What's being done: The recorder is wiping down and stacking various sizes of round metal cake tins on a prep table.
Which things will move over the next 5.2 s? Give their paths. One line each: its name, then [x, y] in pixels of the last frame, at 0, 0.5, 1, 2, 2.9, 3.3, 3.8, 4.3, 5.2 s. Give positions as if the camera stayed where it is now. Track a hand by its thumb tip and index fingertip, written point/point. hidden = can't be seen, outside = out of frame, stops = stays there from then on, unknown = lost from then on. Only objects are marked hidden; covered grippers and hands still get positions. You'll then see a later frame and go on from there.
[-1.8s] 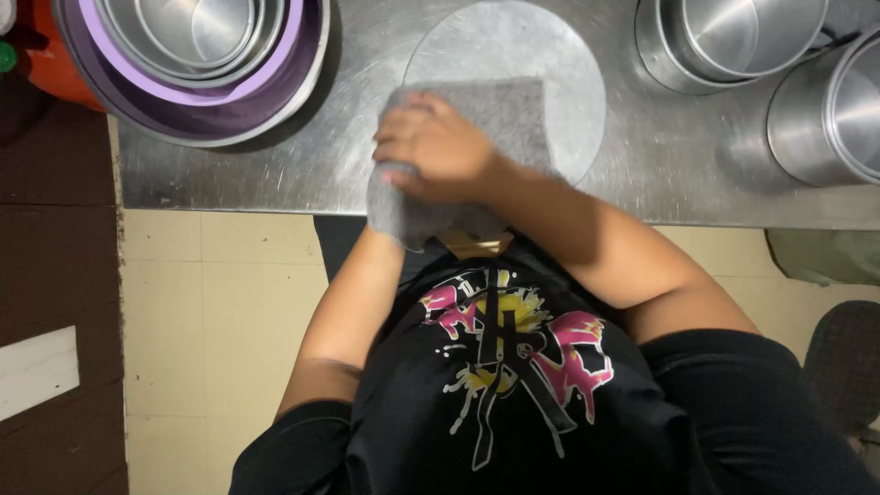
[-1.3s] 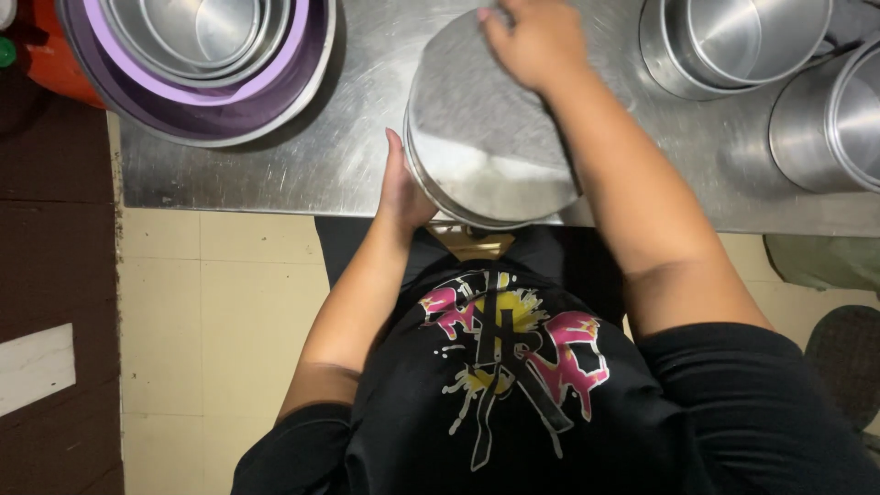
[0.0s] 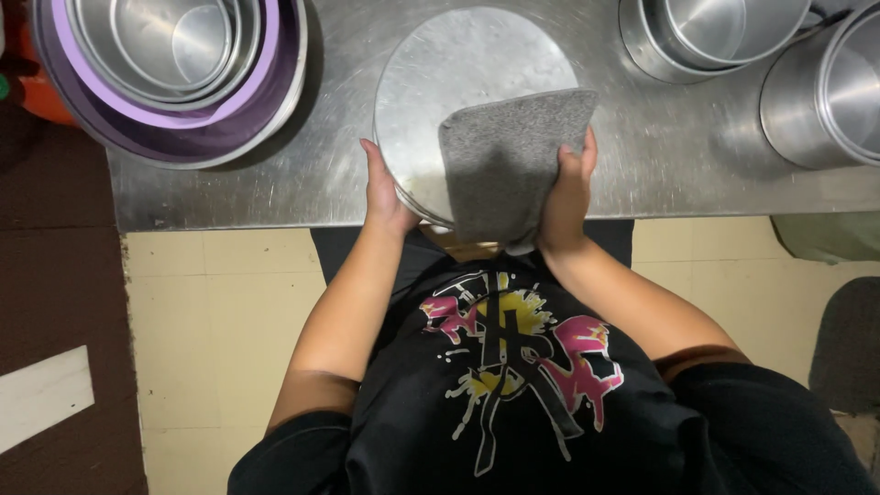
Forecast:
large round metal cake tin: [477, 118] [460, 93] [419, 53] [488, 145] [506, 182] [510, 166] [500, 158] [497, 156] [511, 158]
grey wiping cloth: [512, 165] [484, 160] [432, 175] [592, 122] [497, 117] [471, 172] [530, 177] [494, 172] [558, 159]
left hand: [360, 142]/[413, 124] [352, 143]/[406, 118] [408, 137]/[434, 128] [405, 139]/[433, 124] [349, 149]/[429, 123] [360, 132]/[432, 125] [369, 126]/[432, 120] [383, 121]/[439, 117] [406, 132]/[456, 135]
right hand: [567, 151]/[577, 118] [526, 150]/[565, 121] [440, 161]/[466, 124] [572, 44]/[570, 29] [368, 174]/[429, 151] [448, 321]/[464, 277] [493, 254]/[491, 176] [451, 83]/[460, 62] [519, 160]/[513, 81]

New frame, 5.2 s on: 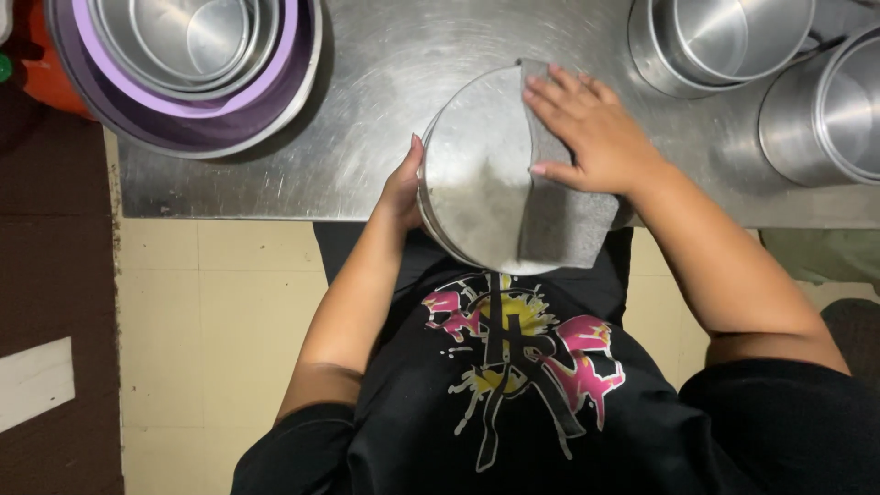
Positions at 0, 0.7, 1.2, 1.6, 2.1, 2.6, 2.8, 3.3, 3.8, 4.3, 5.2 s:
large round metal cake tin: [517, 169] [504, 165] [499, 163] [506, 164] [509, 159] [497, 149] [502, 153] [508, 155] [507, 165] [499, 175] [507, 174]
grey wiping cloth: [568, 172] [484, 155] [513, 130] [540, 185] [509, 198] [473, 150] [484, 133] [510, 122] [521, 148] [501, 168] [482, 195]
left hand: [416, 137]/[464, 143] [373, 138]/[405, 120] [381, 138]/[434, 131] [391, 137]/[440, 131] [379, 130]/[436, 138] [371, 136]/[413, 114] [396, 139]/[431, 130] [400, 132]/[448, 132] [400, 135]/[464, 138] [386, 129]/[451, 125] [382, 131]/[425, 131]
right hand: [530, 170]/[528, 94] [376, 193]/[405, 167] [474, 47]/[501, 65] [549, 118]/[570, 72] [422, 273]/[408, 209] [356, 161]/[388, 150] [387, 86]/[419, 97] [495, 18]/[505, 24] [505, 43]/[516, 43] [441, 106]/[446, 77] [384, 238]/[370, 198]

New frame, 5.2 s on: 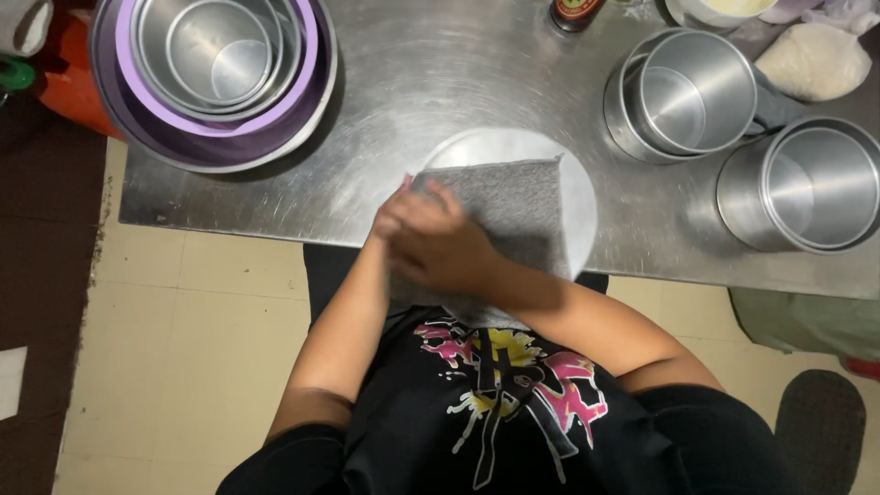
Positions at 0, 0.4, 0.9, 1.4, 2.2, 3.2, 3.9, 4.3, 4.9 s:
large round metal cake tin: [500, 217] [480, 169] [479, 165] [489, 185] [492, 188] [507, 194] [492, 179] [499, 186] [512, 206]
grey wiping cloth: [484, 231] [518, 198] [504, 179] [457, 186] [489, 165] [480, 207] [491, 156] [515, 166] [498, 196]
left hand: [390, 173]/[429, 176] [385, 168]/[430, 163] [388, 167]/[433, 159] [394, 177]/[415, 161] [397, 170]/[446, 176] [378, 184]/[424, 189] [381, 162]/[434, 160] stops
right hand: [393, 266]/[384, 229] [492, 182]/[501, 133] [467, 122]/[478, 76] [346, 213]/[384, 203] [458, 78]/[477, 97] [393, 253]/[413, 244] [470, 71]/[489, 90] [503, 79]/[514, 97] [404, 236]/[416, 223]

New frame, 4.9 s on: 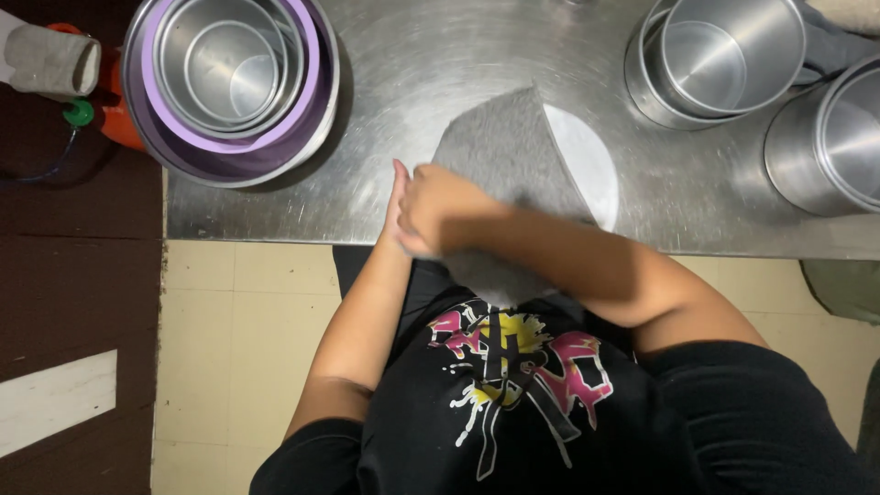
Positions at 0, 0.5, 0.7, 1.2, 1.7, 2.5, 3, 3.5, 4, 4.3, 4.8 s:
large round metal cake tin: [524, 197] [527, 210] [526, 208] [518, 162] [511, 148] [538, 178] [541, 175] [529, 186] [528, 191] [540, 191] [543, 179]
grey wiping cloth: [502, 190] [521, 241] [539, 237] [547, 179] [546, 138] [483, 177] [489, 177] [549, 191] [549, 207] [503, 233] [530, 191]
left hand: [393, 160]/[443, 155] [408, 161]/[456, 169] [408, 160]/[460, 164] [412, 159]/[458, 157] [423, 162]/[462, 153] [404, 168]/[454, 179] [400, 159]/[455, 154] [400, 153]/[468, 151] [396, 152]/[467, 151] [399, 150]/[462, 148] [408, 150]/[457, 145]
right hand: [407, 240]/[420, 225] [461, 301]/[448, 285] [477, 279]/[462, 255] [544, 124]/[547, 93] [541, 44]/[559, 58] [402, 243]/[434, 230] [418, 222]/[437, 208] [548, 113]/[553, 90] [523, 230]/[515, 174] [427, 305]/[398, 263] [461, 197]/[439, 161]

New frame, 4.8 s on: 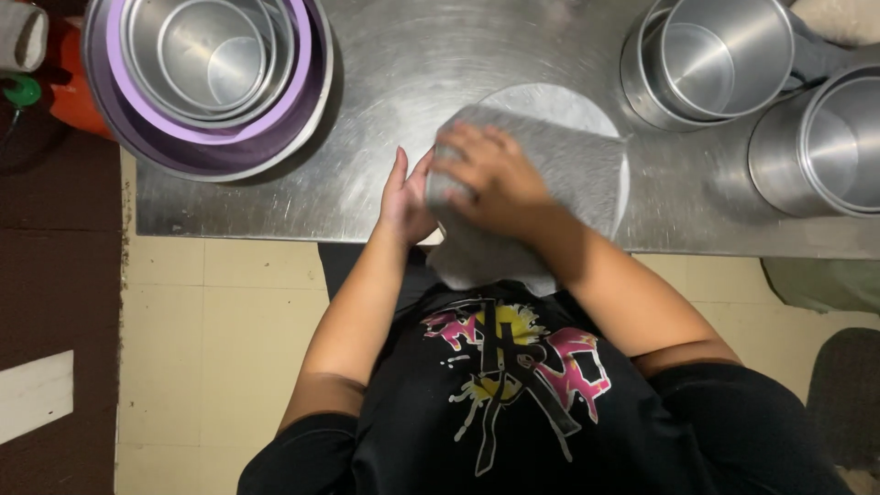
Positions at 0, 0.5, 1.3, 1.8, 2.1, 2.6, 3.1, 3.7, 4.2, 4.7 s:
grey wiping cloth: [523, 195] [522, 195] [514, 198] [546, 205] [545, 196] [532, 196] [545, 192] [538, 190] stops
right hand: [454, 200]/[432, 163] [496, 153]/[480, 116] [428, 239]/[401, 194] [507, 247]/[469, 191] [487, 220]/[478, 143] [449, 225]/[438, 144] [491, 210]/[474, 133] [475, 210]/[449, 135] stops

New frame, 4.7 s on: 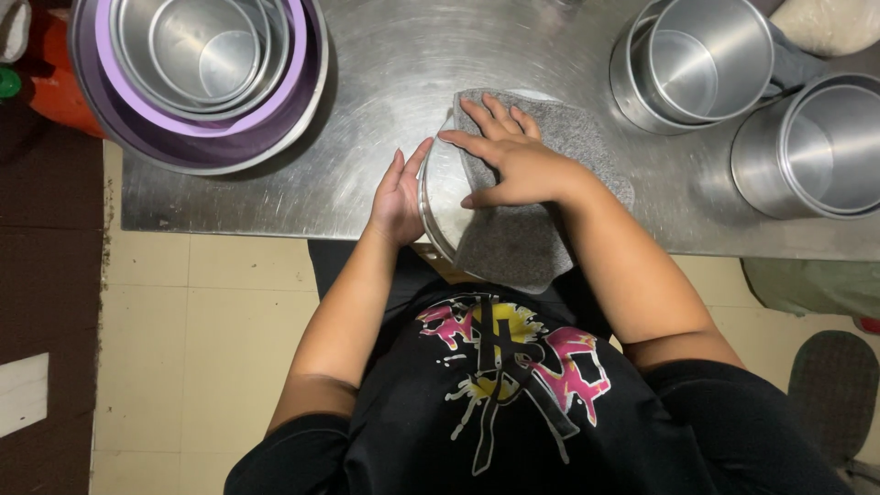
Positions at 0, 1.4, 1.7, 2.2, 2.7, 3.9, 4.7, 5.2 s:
large round metal cake tin: [510, 187] [506, 186] [510, 187] [512, 188] [504, 191] [516, 209] [509, 212] [509, 204]
grey wiping cloth: [531, 190] [472, 182] [492, 180] [516, 171] [505, 169] [521, 181] [549, 241] [490, 202]
left hand: [397, 149]/[436, 139] [384, 153]/[421, 151] [389, 157]/[422, 147] [397, 158]/[430, 140] [392, 154]/[429, 140] [391, 150]/[454, 149] [387, 153]/[439, 144] [382, 159]/[423, 150]
right hand: [469, 210]/[441, 137] [364, 231]/[365, 214] [408, 132]/[417, 130] [493, 70]/[507, 89] [477, 74]/[499, 102] [479, 111]/[491, 111] [505, 249]/[518, 189] [376, 261]/[358, 223]

